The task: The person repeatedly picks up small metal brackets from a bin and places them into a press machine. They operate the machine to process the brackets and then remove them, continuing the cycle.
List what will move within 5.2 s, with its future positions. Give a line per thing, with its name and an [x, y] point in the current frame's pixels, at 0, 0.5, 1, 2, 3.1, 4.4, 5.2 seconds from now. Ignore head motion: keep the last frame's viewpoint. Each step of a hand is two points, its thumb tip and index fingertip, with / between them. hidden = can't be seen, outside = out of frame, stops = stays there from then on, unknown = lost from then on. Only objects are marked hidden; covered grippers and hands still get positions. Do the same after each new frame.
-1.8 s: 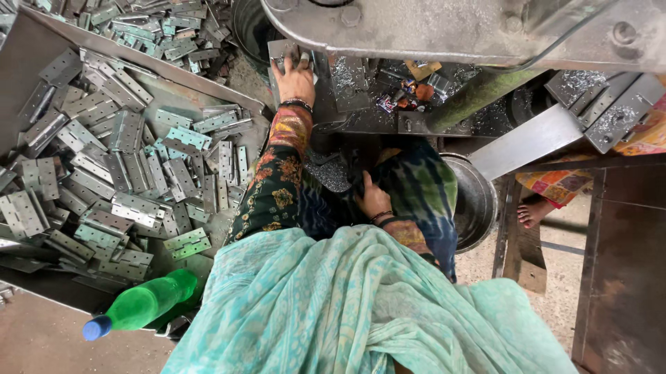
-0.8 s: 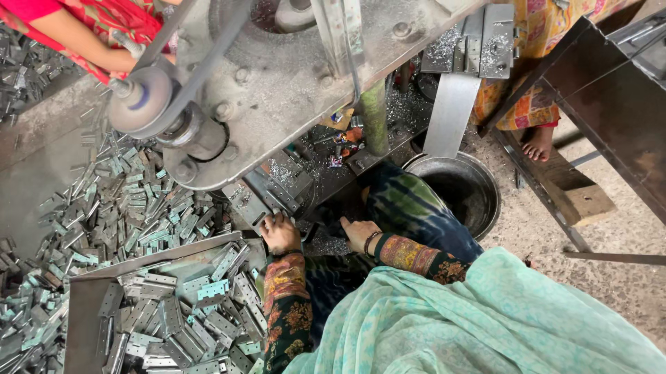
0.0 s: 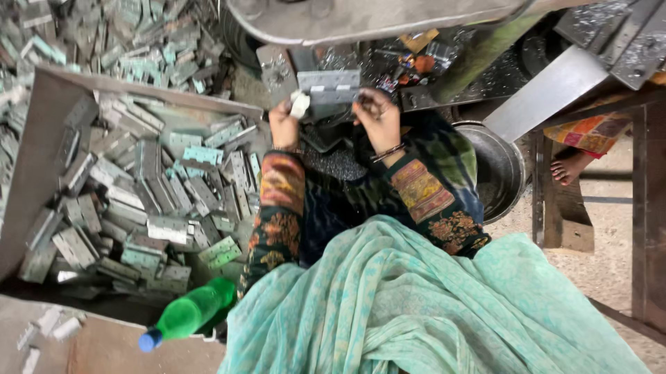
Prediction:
steel hinge: [329, 88] [323, 95] [320, 83] [320, 80] [314, 69] [302, 51] hidden
black machine lever handle: [359, 148] [361, 150] [363, 153] [365, 153] [365, 160] [365, 154] [360, 151]
left hand: [301, 107]/[302, 97] [330, 116]/[313, 101] [318, 107]/[315, 98] [322, 110]/[318, 102] [314, 97]/[314, 86] [305, 77]/[304, 65] [238, 169]/[233, 158]
right hand: [355, 105]/[359, 93] [343, 120]/[337, 110] [364, 169]/[369, 137] [367, 180]/[378, 155] [366, 178]/[376, 154] [367, 175]/[375, 147] [362, 173]/[371, 144]

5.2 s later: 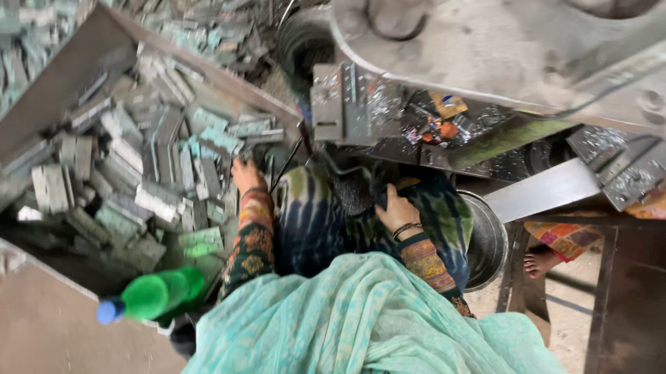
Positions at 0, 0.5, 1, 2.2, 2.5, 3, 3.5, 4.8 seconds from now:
steel hinge: hidden [249, 160] [364, 154] [364, 150] [359, 134] [362, 114] [359, 104] [356, 96]
left hand: [254, 169]/[253, 157] [253, 168]/[239, 155] [352, 171]/[348, 149] [349, 157]/[340, 141] [356, 157]/[349, 137] [350, 142]/[352, 132] [347, 125]/[349, 114] [345, 111]/[348, 97]
right hand: [377, 208]/[392, 184] [377, 209]/[391, 182] [367, 195]/[381, 163] [381, 165]/[377, 156] [367, 163]/[372, 146] [381, 217]/[392, 191] [379, 213]/[392, 189] [374, 213]/[387, 190]

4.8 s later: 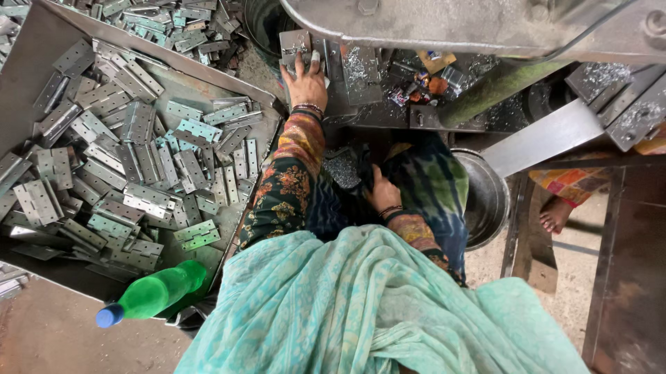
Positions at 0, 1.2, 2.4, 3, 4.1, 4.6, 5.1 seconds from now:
steel hinge: [329, 62] [333, 70] [360, 96] [343, 106] [339, 89] [332, 77] [336, 72]
black machine lever handle: [365, 168] [369, 153] hidden hidden [365, 148] [368, 166] [369, 169]
left hand: [319, 81]/[321, 65] [332, 101]/[324, 88] [329, 104]/[323, 86] [338, 126]/[335, 109] [333, 116]/[332, 106] [332, 109]/[328, 101] [330, 100]/[328, 91]
right hand: [364, 187]/[375, 161] [369, 179]/[381, 152] [378, 118]/[387, 101] [358, 133]/[352, 110] [363, 159]/[371, 133] [367, 191]/[378, 163] [369, 195]/[380, 166]

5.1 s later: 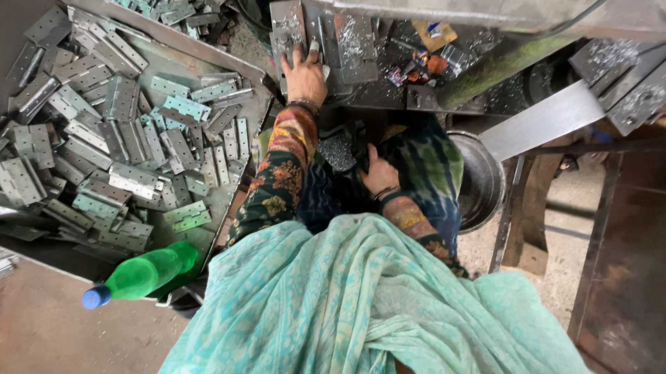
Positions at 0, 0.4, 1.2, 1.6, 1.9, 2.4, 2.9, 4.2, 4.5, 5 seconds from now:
steel hinge: [325, 42] [329, 43] [328, 40] [323, 28] [325, 31] [322, 25] hidden hidden hidden hidden
left hand: [319, 72]/[317, 63] [321, 78]/[321, 67] [322, 76]/[320, 67] [316, 61]/[316, 49] [316, 60]/[315, 48] [316, 49]/[314, 38] [262, 101]/[257, 92] [227, 177]/[218, 167] [232, 181]/[218, 171] [231, 184]/[205, 171]

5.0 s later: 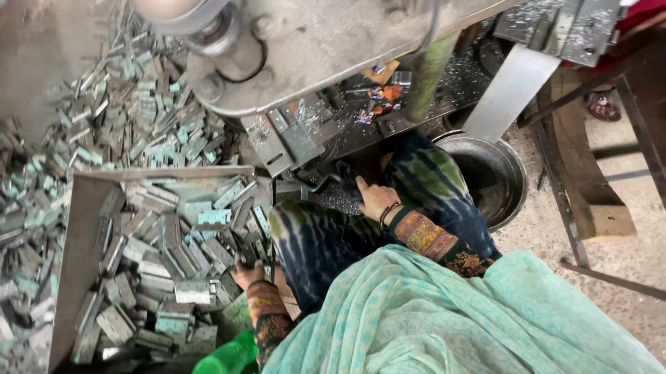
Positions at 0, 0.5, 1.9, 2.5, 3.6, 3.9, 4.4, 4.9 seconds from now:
steel hinge: [246, 256] [212, 219] [298, 129] [298, 125] [301, 122] [295, 116] stops
black machine lever handle: [348, 179] [350, 184] [358, 190] [351, 184] [360, 191] [358, 188] [356, 183] [351, 180]
left hand: [260, 257]/[236, 253] [224, 230]/[203, 214] [299, 149]/[296, 144] [295, 143]/[295, 136] [299, 145]/[298, 140] [292, 128]/[290, 124] [290, 125]/[288, 120] [286, 129]/[283, 121]

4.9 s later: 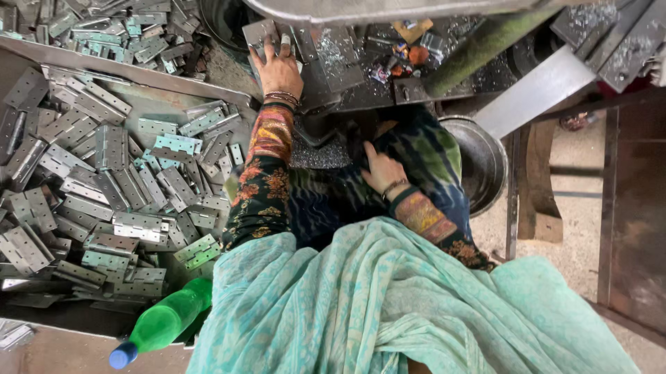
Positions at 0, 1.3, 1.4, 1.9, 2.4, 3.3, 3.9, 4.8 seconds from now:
steel hinge: [300, 48] [316, 91] [323, 83] [323, 78] [317, 57] [307, 49] [305, 52] hidden
black machine lever handle: [356, 145] hidden hidden [368, 157] [365, 148] [361, 144] [362, 150] [351, 146]
left hand: [292, 66]/[289, 55] [302, 92]/[293, 62] [317, 105]/[309, 84] [322, 99]/[315, 91] [309, 86]/[309, 72] [301, 80]/[298, 69] [298, 65]/[295, 54] [220, 156]/[210, 150]
right hand: [363, 173]/[368, 143] [346, 113]/[341, 94] [342, 119]/[334, 96] [372, 183]/[378, 151] [370, 176]/[376, 145] [369, 174]/[375, 143] [369, 177]/[375, 148] [355, 172]/[361, 140]

